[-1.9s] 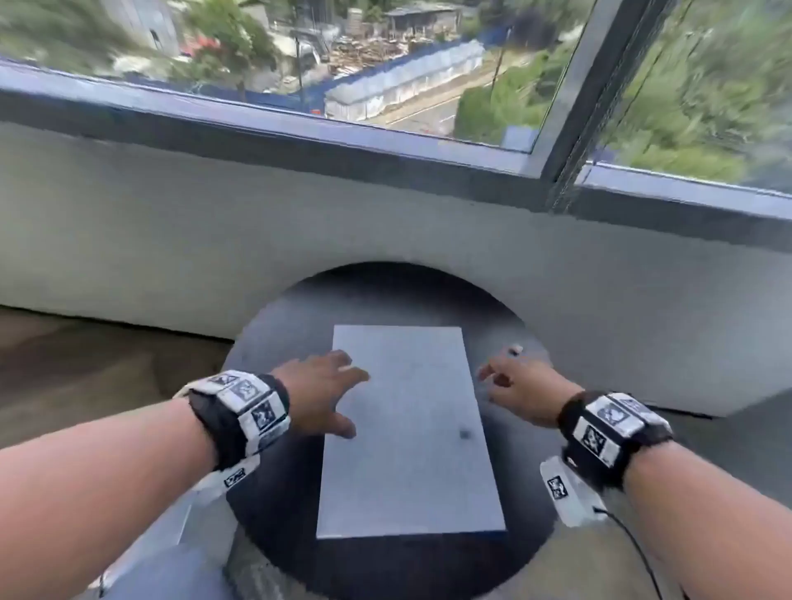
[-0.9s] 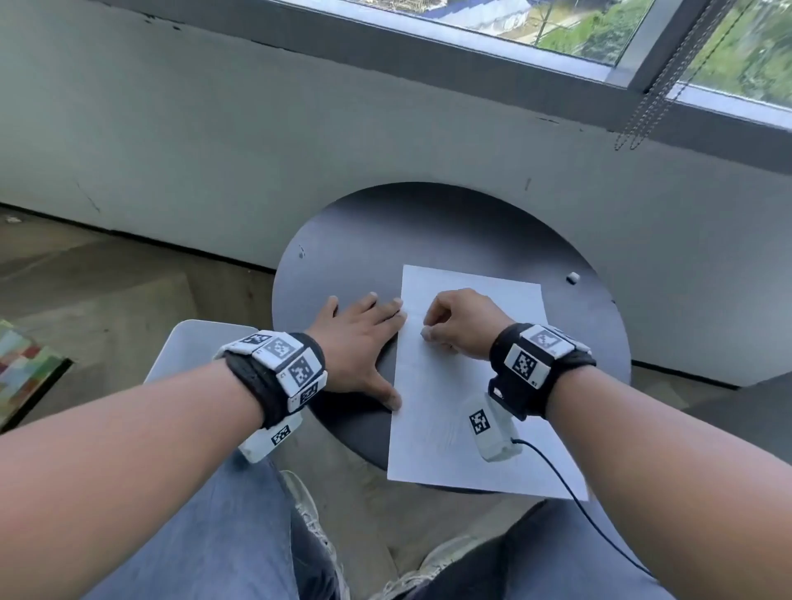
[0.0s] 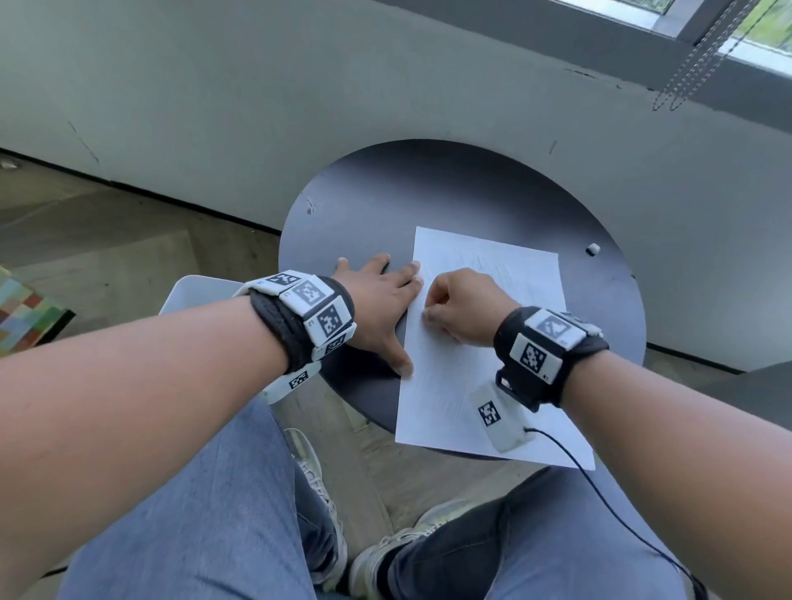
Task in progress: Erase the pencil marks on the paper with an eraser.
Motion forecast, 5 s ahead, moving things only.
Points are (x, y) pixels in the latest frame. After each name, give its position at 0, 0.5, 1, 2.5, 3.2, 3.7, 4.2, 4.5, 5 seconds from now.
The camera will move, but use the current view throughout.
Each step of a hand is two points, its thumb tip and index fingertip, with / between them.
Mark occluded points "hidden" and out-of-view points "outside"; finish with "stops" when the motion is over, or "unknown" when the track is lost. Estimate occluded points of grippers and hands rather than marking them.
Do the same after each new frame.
white paper sheet with pencil marks: (490, 340) (487, 324) (489, 324) (487, 313) stops
left hand: (413, 376)/(418, 280) (416, 361)/(414, 270) (415, 361)/(426, 286) (415, 394)/(425, 280) (410, 393)/(433, 288) (414, 407)/(431, 291) stops
right hand: (429, 310)/(431, 315) (431, 287)/(433, 288) (435, 293)/(439, 295) (429, 369)/(435, 369) (441, 318)/(446, 318) (435, 361)/(436, 366) (436, 387)/(437, 390) (459, 306)/(456, 312) (455, 306)/(455, 310)

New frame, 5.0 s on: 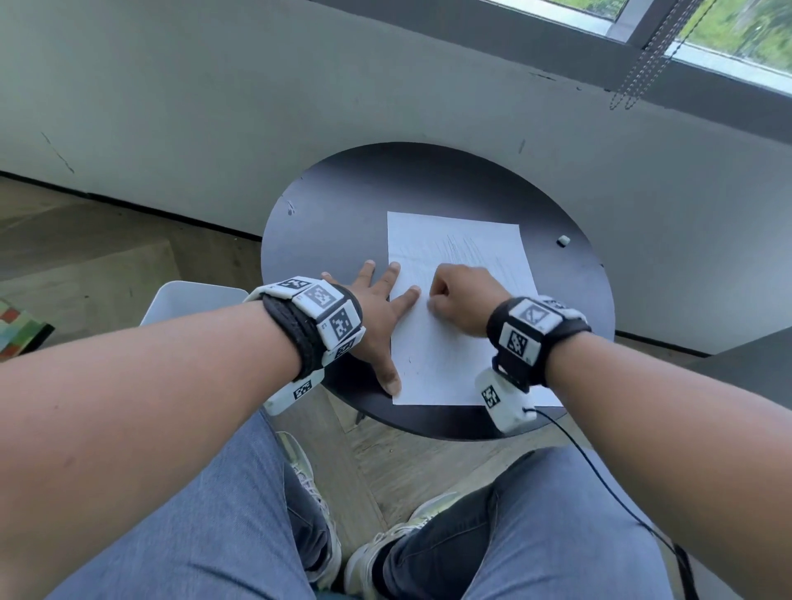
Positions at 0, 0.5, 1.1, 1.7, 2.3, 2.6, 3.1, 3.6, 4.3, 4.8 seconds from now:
left hand: (396, 395)/(415, 285) (398, 394)/(420, 289) (398, 394)/(422, 288) (399, 395)/(418, 288) (397, 395)/(427, 294) (408, 396)/(425, 295) (407, 402)/(424, 296) (407, 401)/(425, 296) (405, 403)/(431, 300) (406, 403)/(433, 299)
right hand: (433, 297)/(434, 301) (428, 331)/(429, 338) (434, 325)/(434, 330) (422, 325)/(423, 328) (441, 318)/(442, 322) (436, 333)/(441, 338) (441, 320)/(443, 324) (447, 309)/(449, 312) (438, 331)/(444, 338) (449, 308)/(453, 313)

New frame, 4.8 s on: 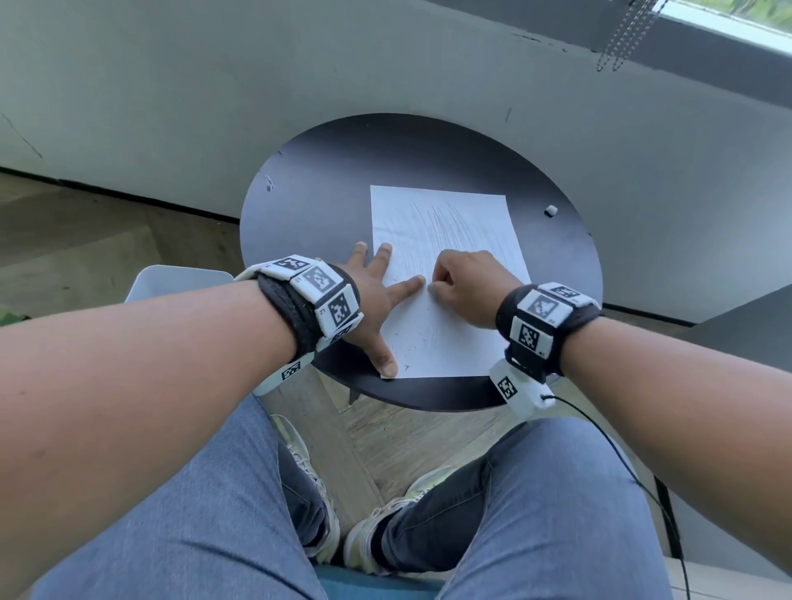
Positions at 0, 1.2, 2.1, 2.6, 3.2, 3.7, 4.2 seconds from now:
left hand: (395, 377)/(419, 273) (396, 378)/(426, 275) (395, 379)/(428, 277) (413, 372)/(431, 280) (413, 372)/(433, 277) (413, 372)/(433, 277) (405, 374)/(433, 281)
right hand: (436, 281)/(440, 286) (444, 298)/(449, 302) (427, 327)/(435, 331) (435, 350)/(444, 354) (444, 341)/(456, 343) (438, 348)/(447, 354) (453, 326)/(460, 331)

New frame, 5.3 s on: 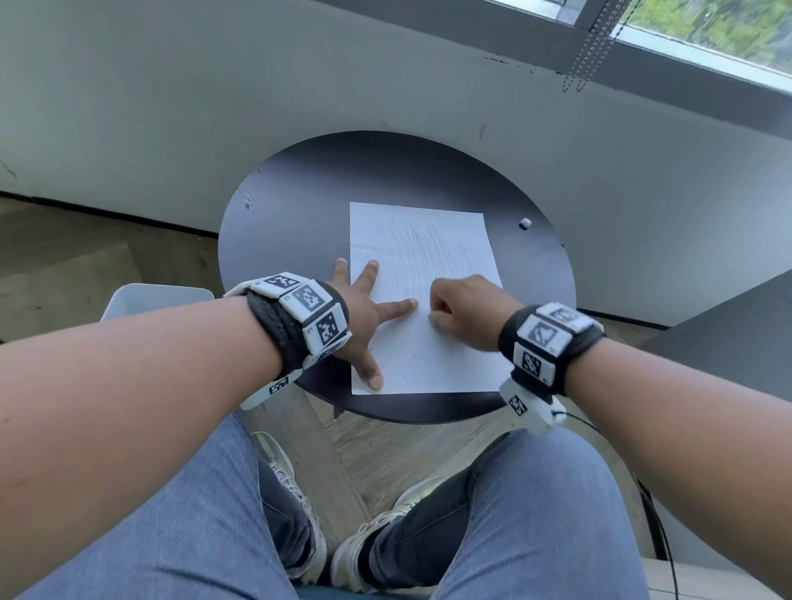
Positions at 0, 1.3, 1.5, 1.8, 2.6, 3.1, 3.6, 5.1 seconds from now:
left hand: (382, 388)/(413, 298) (407, 385)/(417, 305) (399, 389)/(421, 303) (397, 387)/(421, 298) (396, 389)/(422, 298) (392, 390)/(422, 293) (392, 390)/(427, 297) (394, 390)/(433, 303)
right hand: (436, 309)/(442, 316) (438, 346)/(446, 348) (439, 338)/(447, 341) (444, 309)/(451, 312) (435, 364)/(443, 365) (431, 344)/(440, 346) (447, 317)/(455, 321) (450, 335)/(458, 340)

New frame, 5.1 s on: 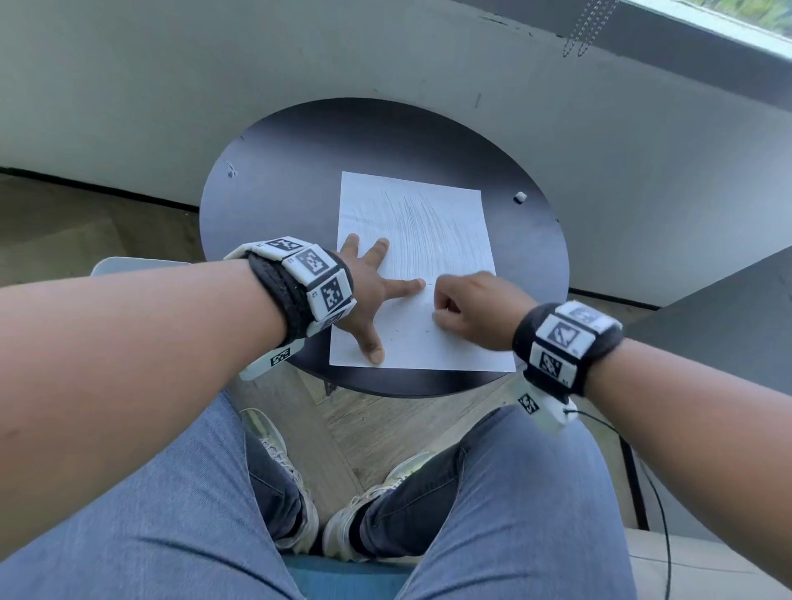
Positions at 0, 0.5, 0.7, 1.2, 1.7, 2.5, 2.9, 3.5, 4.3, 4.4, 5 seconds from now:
left hand: (381, 364)/(422, 277) (406, 368)/(423, 280) (407, 365)/(430, 277) (405, 366)/(435, 276) (420, 366)/(441, 279) (418, 364)/(445, 275) (415, 369)/(445, 277) (446, 365)/(442, 283) (420, 380)/(437, 282) (420, 378)/(439, 282) (430, 369)/(439, 283)
right hand: (439, 309)/(447, 315) (444, 347)/(453, 348) (454, 284)/(460, 288) (451, 317)/(458, 321) (453, 348)/(462, 352) (458, 301)/(466, 308) (459, 348)/(472, 352) (462, 340)/(472, 344) (452, 334)/(460, 338) (459, 300)/(466, 305) (464, 306)/(470, 312)

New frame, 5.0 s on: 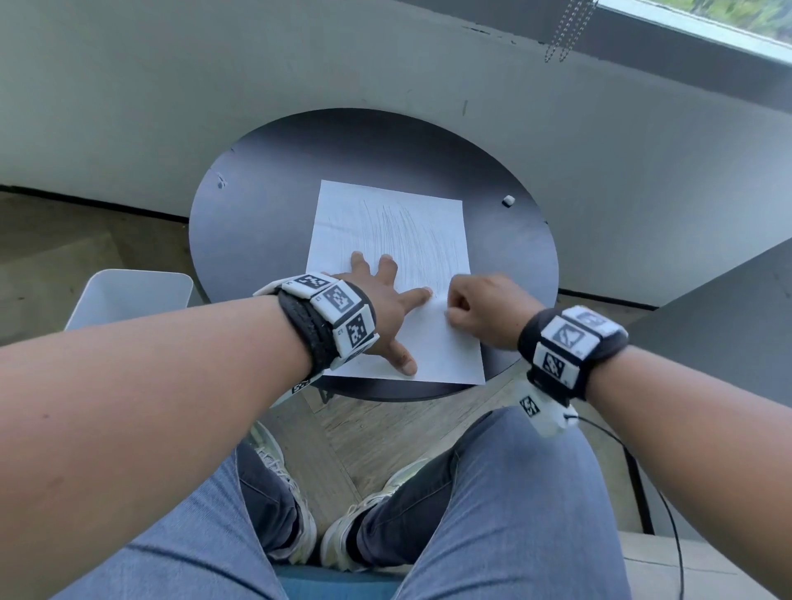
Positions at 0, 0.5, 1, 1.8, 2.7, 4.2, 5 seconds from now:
white paper sheet with pencil marks: (390, 277) (390, 276) (390, 276) (387, 281) (380, 295) (374, 297) (373, 300)
left hand: (418, 372)/(427, 286) (421, 374)/(435, 283) (423, 374)/(435, 281) (417, 378)/(428, 287) (424, 374)/(421, 293) (430, 376)/(408, 284) (429, 375)/(403, 284)
right hand: (451, 308)/(458, 314) (445, 348)/(456, 352) (438, 367)/(450, 369) (453, 312)/(460, 316) (456, 257)/(458, 260) (450, 285)/(453, 288) (431, 311)/(439, 315)

